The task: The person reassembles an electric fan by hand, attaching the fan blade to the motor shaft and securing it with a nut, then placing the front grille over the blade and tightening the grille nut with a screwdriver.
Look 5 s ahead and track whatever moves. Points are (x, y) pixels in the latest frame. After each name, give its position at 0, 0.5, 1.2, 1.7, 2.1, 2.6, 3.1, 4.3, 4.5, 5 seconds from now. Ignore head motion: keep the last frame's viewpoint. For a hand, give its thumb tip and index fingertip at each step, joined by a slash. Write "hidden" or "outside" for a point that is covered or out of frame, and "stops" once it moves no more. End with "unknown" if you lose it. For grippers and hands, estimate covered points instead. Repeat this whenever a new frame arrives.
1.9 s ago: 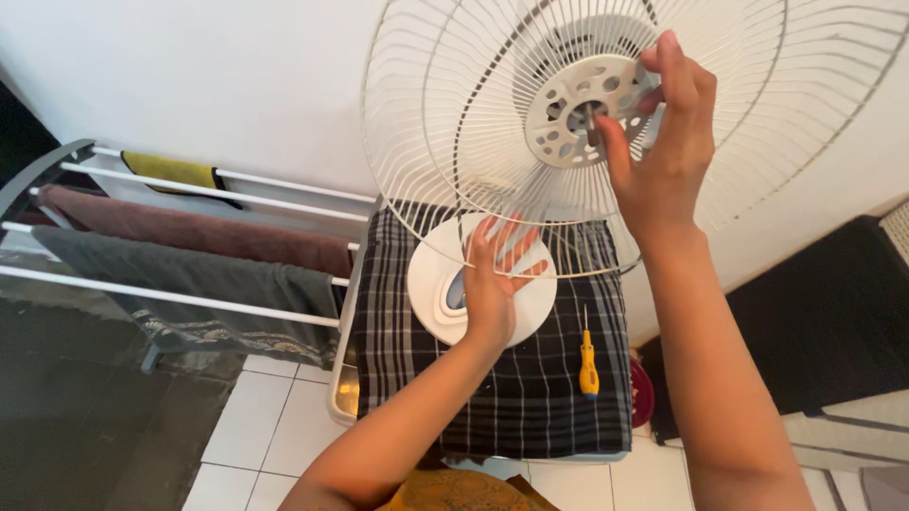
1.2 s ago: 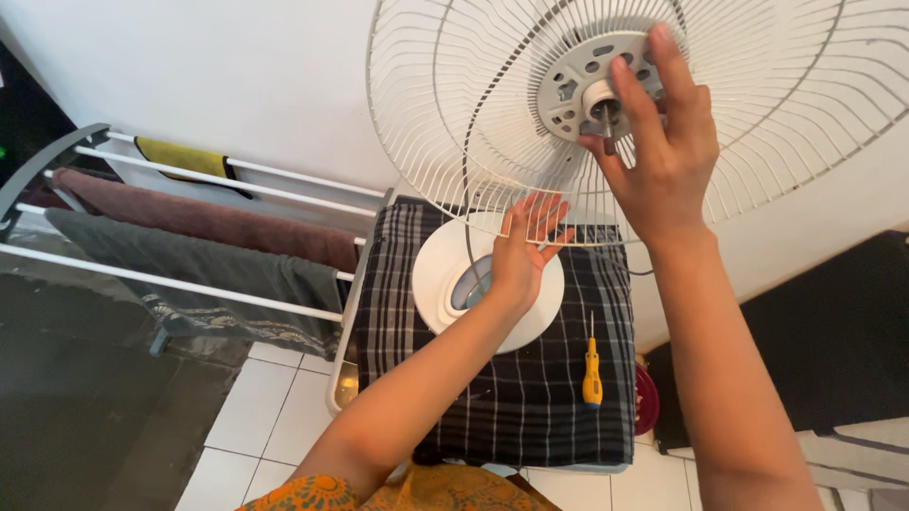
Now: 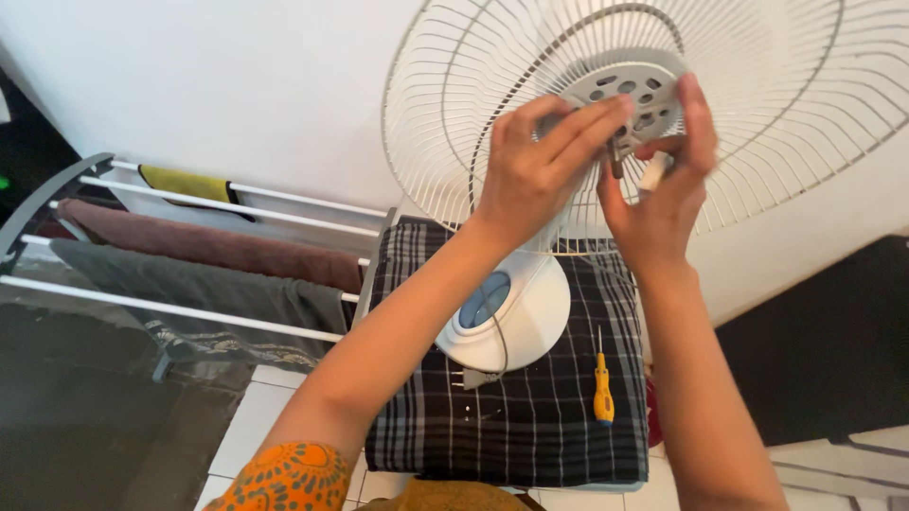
white plastic grille nut: (655, 172) (619, 200) (609, 136) (606, 133) (609, 140) (617, 133) (614, 133) stops
left hand: (600, 140)/(627, 99) (595, 140)/(613, 93) (595, 148)/(604, 102) (596, 161)/(605, 104) (597, 163)/(603, 106) (593, 160)/(612, 112) (576, 145)/(613, 98) (577, 148)/(610, 102) (564, 150)/(611, 95) (561, 145)/(599, 87)
right hand: (608, 156)/(688, 111) (570, 201)/(658, 194) (576, 135)/(615, 128) (591, 153)/(615, 121) (563, 167)/(635, 128) (612, 160)/(623, 132) (588, 153)/(643, 119) (594, 153)/(625, 112) (611, 160)/(641, 106) (619, 148)/(636, 104)

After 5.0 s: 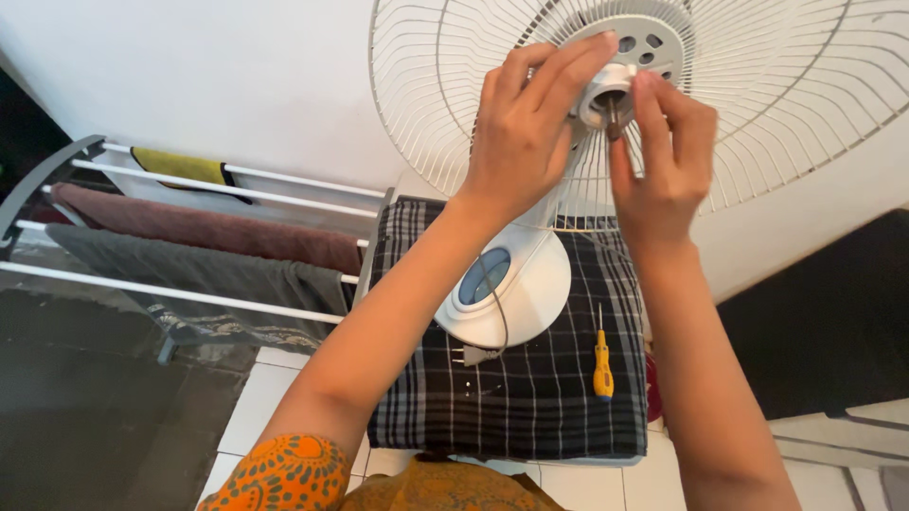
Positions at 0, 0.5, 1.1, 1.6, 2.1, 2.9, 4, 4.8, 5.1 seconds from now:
white plastic grille nut: (609, 95) (617, 99) (612, 98) (603, 113) (602, 100) (610, 99) (601, 100) (601, 92) (607, 94)
left hand: (559, 114)/(599, 49) (594, 118)/(625, 61) (597, 133)/(615, 70) (599, 131)/(601, 53) (601, 133)/(598, 73) (602, 132)/(613, 66) (579, 128)/(566, 114) (585, 119)/(575, 98) (570, 118)/(566, 87)
right hand: (620, 116)/(638, 67) (590, 110)/(638, 96) (584, 119)/(638, 94) (611, 139)/(641, 112) (605, 116)/(628, 70) (598, 127)/(615, 104) (586, 116)/(623, 63) (571, 106)/(642, 64) (591, 104)/(644, 84)

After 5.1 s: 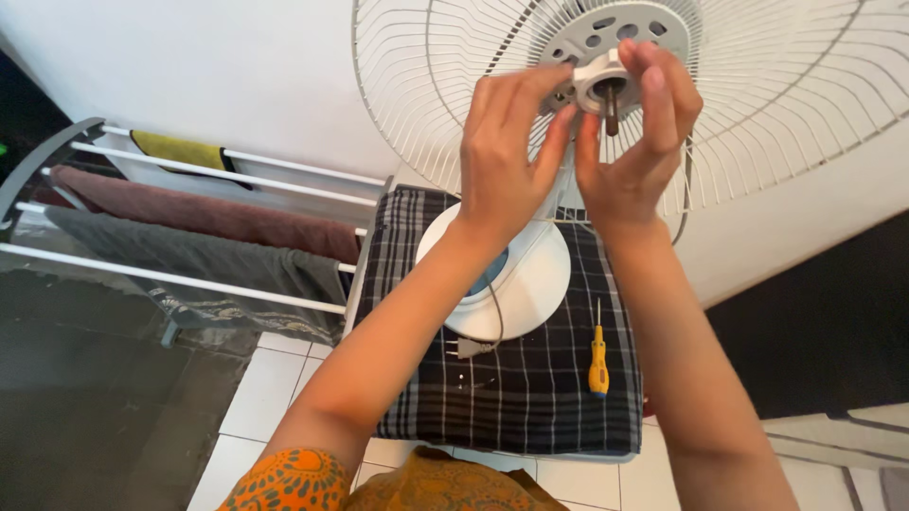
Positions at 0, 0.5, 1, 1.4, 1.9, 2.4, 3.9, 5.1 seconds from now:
white plastic grille nut: (606, 82) (612, 80) (619, 71) (612, 92) (615, 90) (624, 93) (682, 196) (661, 173)
white wire rear fan grille: (614, 60) (614, 60) (635, 55) (614, 68) (618, 66) (627, 63) (627, 66) (617, 62)
left hand: (566, 107)/(563, 74) (590, 107)/(591, 62) (589, 108)/(588, 63) (590, 104)/(594, 58) (589, 115)/(601, 63) (589, 109)/(617, 69) (621, 243)/(604, 84) (615, 224)/(598, 88)
right hand: (590, 91)/(646, 72) (626, 110)/(647, 67) (613, 87)/(658, 30) (627, 105)/(660, 55) (591, 104)/(653, 57) (593, 115)/(651, 87) (613, 199)/(684, 162) (582, 205)/(678, 138)

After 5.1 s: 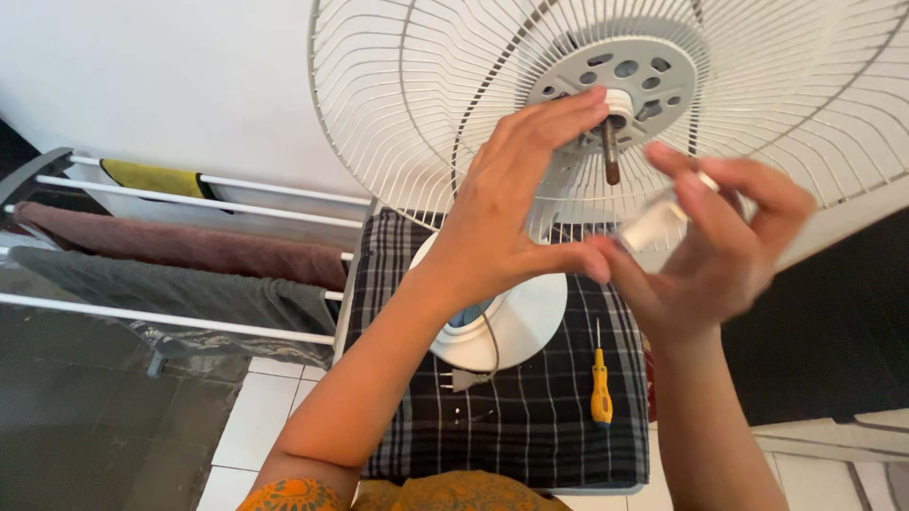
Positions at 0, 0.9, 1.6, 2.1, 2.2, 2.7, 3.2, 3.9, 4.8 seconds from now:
white plastic grille nut: (662, 216) (605, 124) (609, 125) (617, 126) (611, 124) (616, 123) (614, 119) (620, 126) (617, 129)
left hand: (611, 272)/(592, 121) (583, 149)/(591, 108) (579, 134)/(588, 90) (567, 136)/(605, 97) (573, 137)/(604, 99) (581, 137)/(605, 94) (600, 108)/(613, 72) (586, 133)/(600, 97) (579, 118)/(622, 78)
right hand: (576, 246)/(681, 181) (570, 133)/(628, 101) (575, 155)/(650, 113) (590, 146)/(636, 120) (590, 150)/(646, 119) (591, 152)/(613, 130) (572, 151)/(644, 123) (580, 160)/(661, 134) (624, 202)/(672, 160)

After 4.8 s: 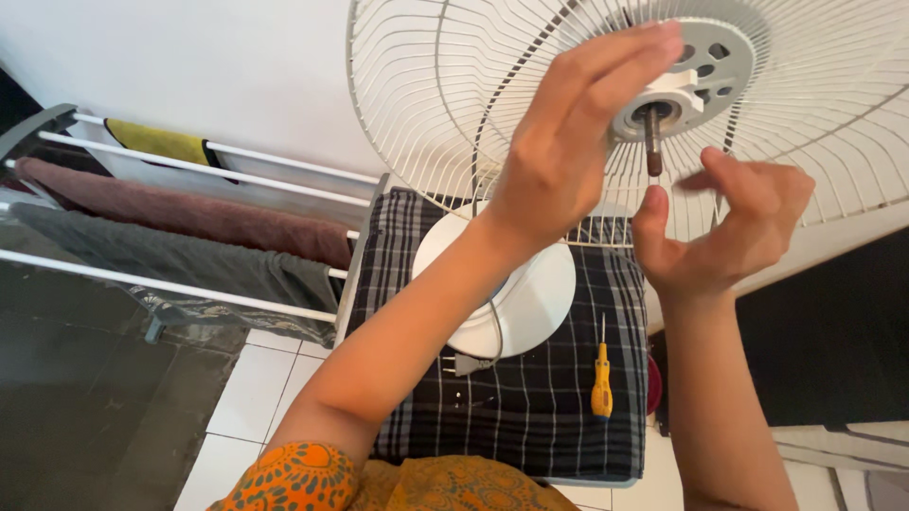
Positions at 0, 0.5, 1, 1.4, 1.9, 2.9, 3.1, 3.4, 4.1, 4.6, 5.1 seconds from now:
white plastic grille nut: (659, 104) (652, 101) (652, 100) (649, 98) (650, 95) (644, 90) (655, 91) (639, 99) (644, 99) (659, 97) (654, 85)
left hand: (616, 93)/(674, 48) (644, 128)/(650, 54) (637, 133)/(648, 59) (628, 129)/(639, 58) (608, 132)/(625, 55) (593, 130)/(612, 66) (612, 158)/(632, 99) (639, 154)/(645, 137) (646, 167)/(665, 136) (649, 155)/(662, 142) (630, 153)/(651, 129)
right hand: (655, 182)/(709, 140) (742, 149)/(723, 70) (694, 175)/(711, 135) (651, 142)/(675, 103) (622, 127)/(688, 82) (595, 104)/(686, 79) (608, 110)/(688, 59) (624, 115)/(664, 69) (653, 137)/(661, 86) (651, 118)/(710, 86) (632, 103)/(694, 61)

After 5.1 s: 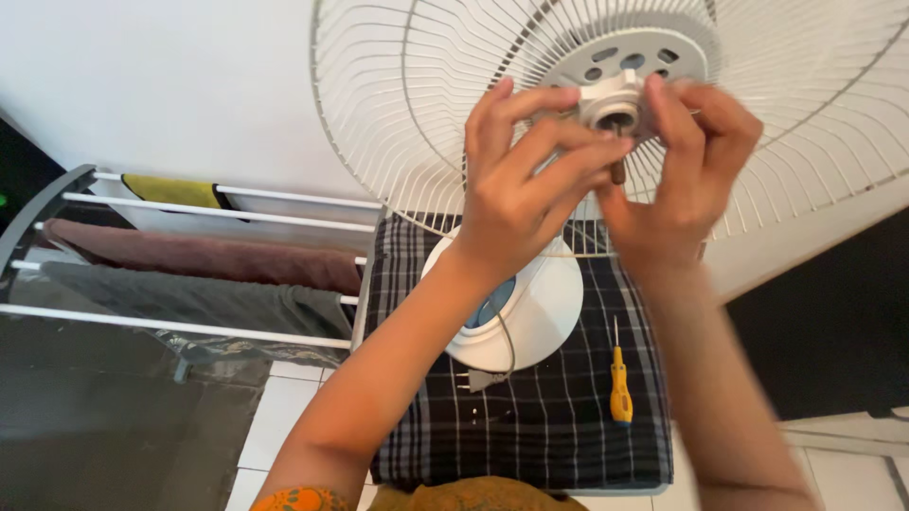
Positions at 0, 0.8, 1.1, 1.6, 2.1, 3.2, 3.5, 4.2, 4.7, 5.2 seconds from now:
white plastic grille nut: (614, 106) (616, 113) (610, 110) (605, 110) (603, 119) (602, 124) (610, 123) (604, 125) (611, 129) (610, 118)
white wire rear fan grille: (622, 91) (624, 95) (630, 99) (624, 91) (627, 101) (636, 103) (635, 101) (637, 106) (644, 109) (637, 93)
left hand: (599, 174)/(615, 150) (394, 160)/(381, 131) (513, 230)/(509, 210) (513, 222)/(521, 209) (508, 227)/(522, 212) (514, 227)/(527, 214) stops
right hand: (597, 123)/(648, 81) (571, 138)/(658, 91) (620, 142)/(589, 116) (563, 122)/(638, 94) (558, 116)/(643, 94) (640, 140)/(609, 99) (579, 137)/(650, 90) (609, 143)/(623, 103) (608, 149)/(639, 106) (600, 141)/(639, 96)

